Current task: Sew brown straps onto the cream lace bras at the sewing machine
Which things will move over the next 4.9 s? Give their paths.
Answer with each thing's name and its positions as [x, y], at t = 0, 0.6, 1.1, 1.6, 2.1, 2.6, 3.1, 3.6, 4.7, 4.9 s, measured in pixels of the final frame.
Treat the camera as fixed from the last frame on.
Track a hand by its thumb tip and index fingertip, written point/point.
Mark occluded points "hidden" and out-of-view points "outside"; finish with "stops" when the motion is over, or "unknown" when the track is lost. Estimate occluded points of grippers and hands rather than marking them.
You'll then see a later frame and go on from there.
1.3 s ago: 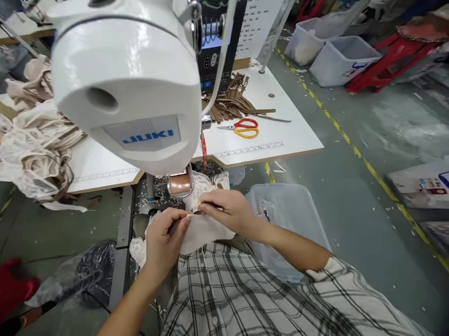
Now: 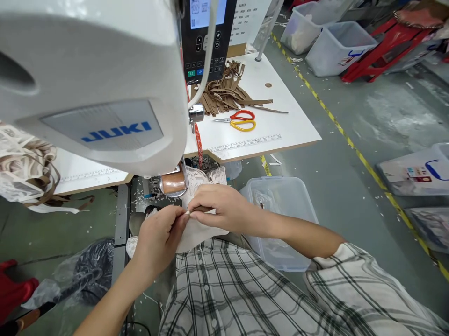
cream lace bra with brown straps: [198, 226] [192, 206] [180, 202] [192, 196] [196, 191] [200, 190] [199, 190] [189, 192] [176, 226] [179, 226]
left hand: [185, 214]/[185, 222] [159, 201]/[173, 187] [153, 197]/[171, 189] [169, 196]/[172, 180] [167, 192]/[171, 179] [169, 191]/[170, 181] [170, 190]/[172, 179] [155, 194]/[157, 190] [156, 212]/[164, 210] [158, 214]/[164, 212]
right hand: [192, 212]/[189, 214] [175, 182]/[183, 188] [183, 192]/[176, 178] [184, 175]/[175, 168] [181, 168]/[168, 163] [185, 167]/[171, 164] [186, 168]/[177, 167] [189, 175]/[185, 166] [167, 218]/[165, 218] [170, 218]/[166, 209]

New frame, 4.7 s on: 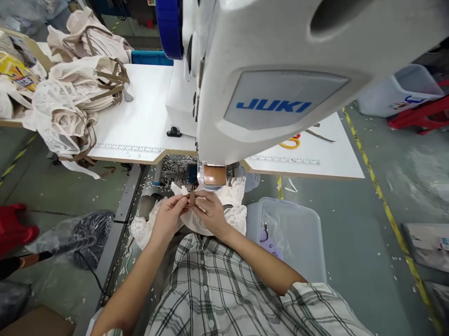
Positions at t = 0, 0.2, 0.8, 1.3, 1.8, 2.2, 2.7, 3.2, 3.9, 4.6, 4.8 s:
cream lace bra with brown straps: [200, 217] [206, 217] [225, 212] [222, 223] [219, 213] [214, 216] [212, 215] [212, 212] [210, 213] [223, 219] [217, 218]
red and yellow handled scissors: [290, 142] [290, 142] [290, 142] [285, 153] [231, 215] [228, 218] [220, 215] [227, 216] [217, 214] [275, 144] [284, 138]
left hand: [187, 197]/[189, 198] [189, 199]/[192, 199] [203, 197]/[200, 206] [199, 196]/[201, 209] [203, 198]/[205, 202] [197, 197]/[197, 207] [201, 197]/[200, 204] [194, 192]/[194, 202] [193, 193]/[193, 201] [184, 194]/[189, 191] [190, 199]/[192, 202]
right hand: [193, 206]/[190, 205] [198, 207]/[195, 197] [225, 187]/[218, 184] [282, 155]/[281, 147] [230, 225]/[228, 208] [228, 225]/[224, 210] [218, 226]/[215, 207] [225, 226]/[222, 207] [215, 219]/[211, 205] [268, 155]/[265, 150] [235, 216]/[228, 202]

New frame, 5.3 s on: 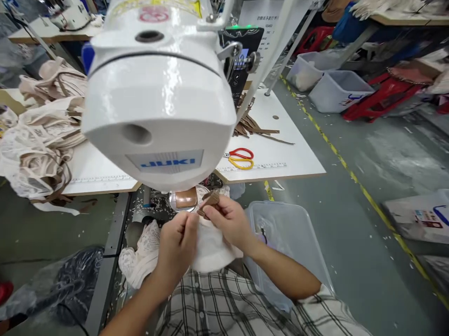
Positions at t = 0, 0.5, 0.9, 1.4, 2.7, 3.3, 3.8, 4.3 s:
cream lace bra with brown straps: [210, 245] [207, 206] [205, 205] [207, 205] [195, 211] [198, 232] [201, 241] [202, 253]
left hand: [194, 217]/[194, 231] [183, 207]/[184, 197] [182, 205]/[182, 196] [182, 203]/[182, 195] [165, 207]/[169, 200] [182, 234]/[179, 218] [190, 251]/[192, 247] [195, 254]/[197, 268]
right hand: [204, 206]/[202, 210] [193, 176]/[194, 176] [191, 173]/[191, 173] [191, 172]/[190, 171] [194, 181]/[190, 182] [200, 222]/[202, 220] [206, 282]/[205, 290] [222, 218]/[224, 208]

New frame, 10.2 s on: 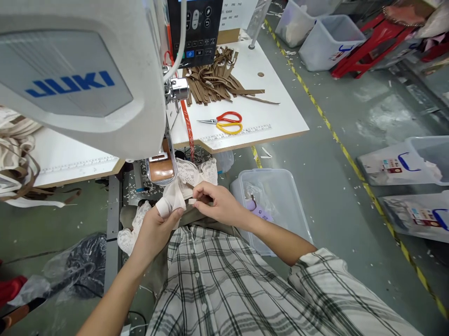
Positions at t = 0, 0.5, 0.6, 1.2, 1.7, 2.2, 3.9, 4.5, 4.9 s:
cream lace bra with brown straps: [182, 192] [187, 190] [187, 190] [185, 189] [164, 208] [148, 180] [154, 178] [157, 181] [157, 180]
left hand: [184, 209]/[184, 208] [191, 211]/[188, 207] [191, 209]/[188, 206] [190, 200]/[186, 199] [101, 228]/[129, 187] [163, 196]/[164, 176] [163, 192]/[165, 171] [168, 184]/[156, 166] [166, 185]/[156, 167]
right hand: [197, 204]/[195, 200] [198, 207]/[195, 204] [197, 206]/[193, 203] [193, 204]/[192, 206] [176, 190]/[173, 192] [169, 170]/[184, 163] [171, 145]/[168, 135] unknown

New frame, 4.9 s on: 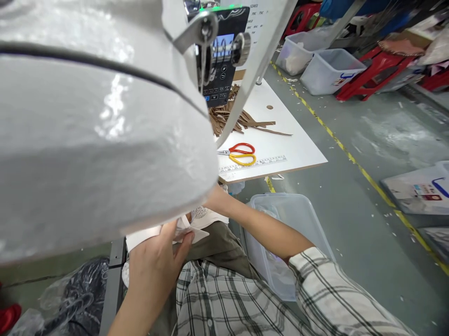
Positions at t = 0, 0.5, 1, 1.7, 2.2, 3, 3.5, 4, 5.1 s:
cream lace bra with brown straps: [175, 226] [184, 225] [179, 225] [215, 240] [275, 236] [210, 258] [204, 249] [204, 243] [194, 245]
red and yellow handled scissors: [237, 154] [237, 154] [237, 154] [237, 154] [237, 154] [237, 154] [237, 154] [237, 154] [232, 255]
left hand: [185, 232]/[175, 210] [186, 231]/[177, 208] [187, 233]/[174, 209] [233, 284]/[208, 241] [325, 266]/[333, 239] [206, 275]/[208, 278] [203, 267]/[206, 273] [200, 257]/[200, 273] [182, 252]/[187, 254]

